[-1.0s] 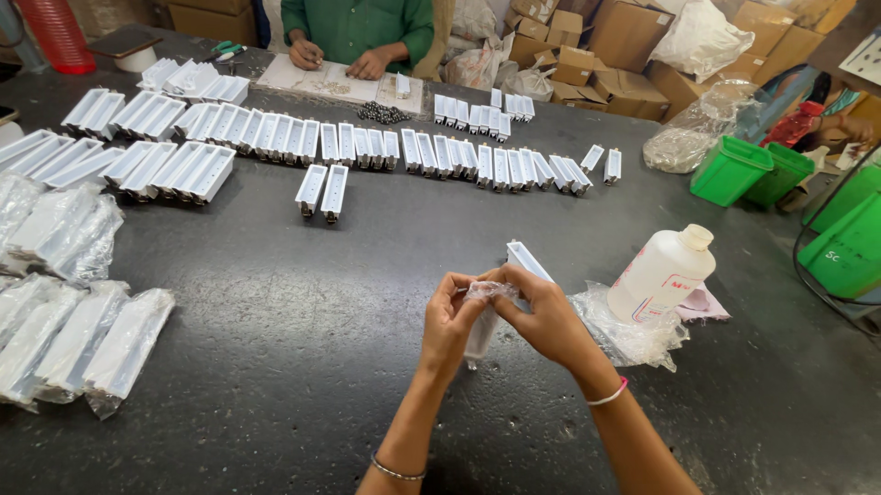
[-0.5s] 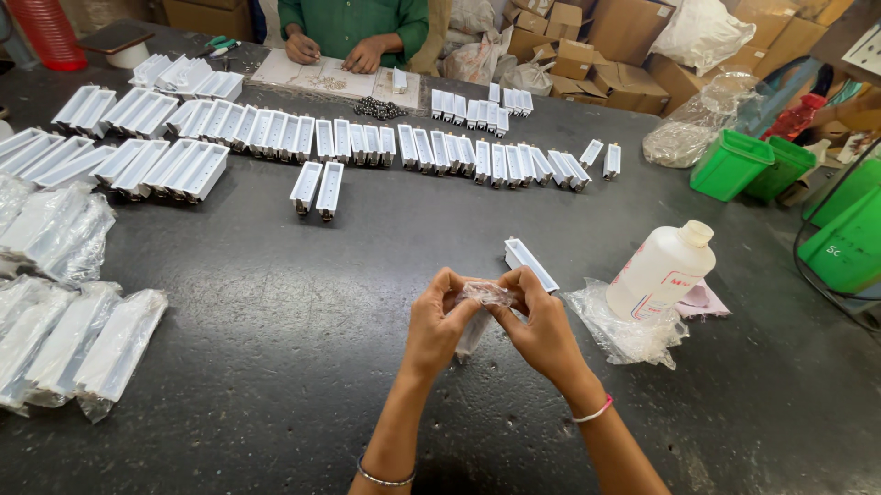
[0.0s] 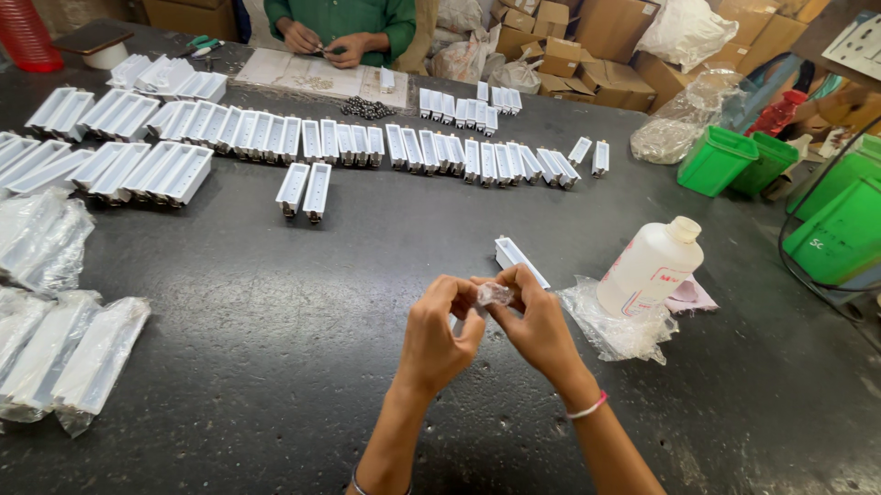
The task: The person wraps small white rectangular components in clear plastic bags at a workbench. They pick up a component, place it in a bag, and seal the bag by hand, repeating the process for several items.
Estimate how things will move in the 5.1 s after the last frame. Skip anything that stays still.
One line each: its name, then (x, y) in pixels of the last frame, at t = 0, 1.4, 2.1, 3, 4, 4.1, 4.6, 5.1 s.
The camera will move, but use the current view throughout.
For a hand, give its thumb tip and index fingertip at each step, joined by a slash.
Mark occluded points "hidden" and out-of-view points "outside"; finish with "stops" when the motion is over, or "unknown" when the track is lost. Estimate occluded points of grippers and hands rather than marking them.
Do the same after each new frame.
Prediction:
white rectangular component in clear plastic bag: (472, 313) (466, 322) (473, 334) (478, 329) (470, 330) (470, 332) (468, 335) (478, 327)
left hand: (476, 312)/(474, 298) (480, 314)/(481, 308) (477, 321)/(475, 307) (477, 311)/(470, 301) (475, 307)/(459, 293) (470, 304)/(457, 292) (466, 303)/(466, 293) (489, 349)/(482, 300)
right hand: (487, 298)/(497, 286) (494, 321)/(492, 310) (489, 327)/(478, 303) (502, 328)/(483, 302) (485, 320)/(484, 304) (485, 321)/(481, 309) (488, 326)/(477, 301) (502, 328)/(487, 307)

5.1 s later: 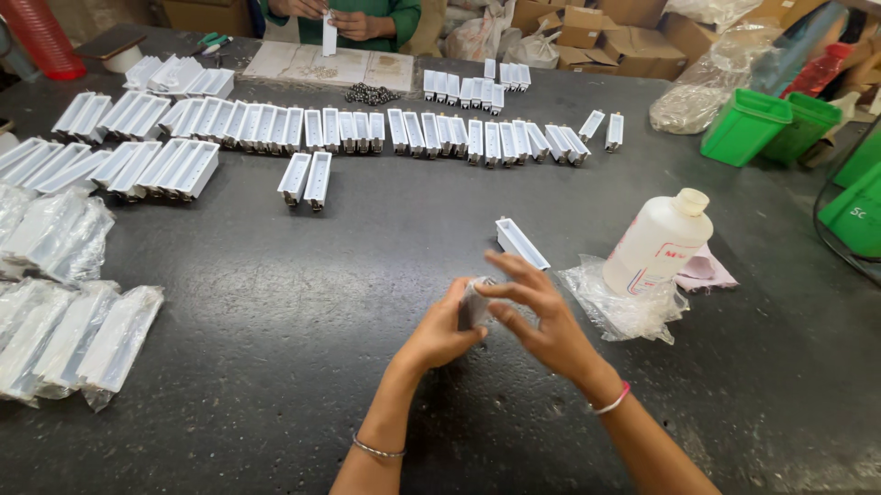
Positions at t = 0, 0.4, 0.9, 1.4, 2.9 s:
white rectangular component in clear plastic bag: (475, 308) (469, 282) (231, 269) (198, 239) (86, 246)
left hand: (489, 330)/(483, 282) (481, 302)/(465, 259) (255, 262)/(232, 264) (199, 245)/(176, 214) (338, 289)/(341, 277)
right hand: (496, 309)/(481, 287) (509, 285)/(505, 272) (502, 282)/(496, 279) (442, 316)/(449, 289) (434, 329)/(441, 299)

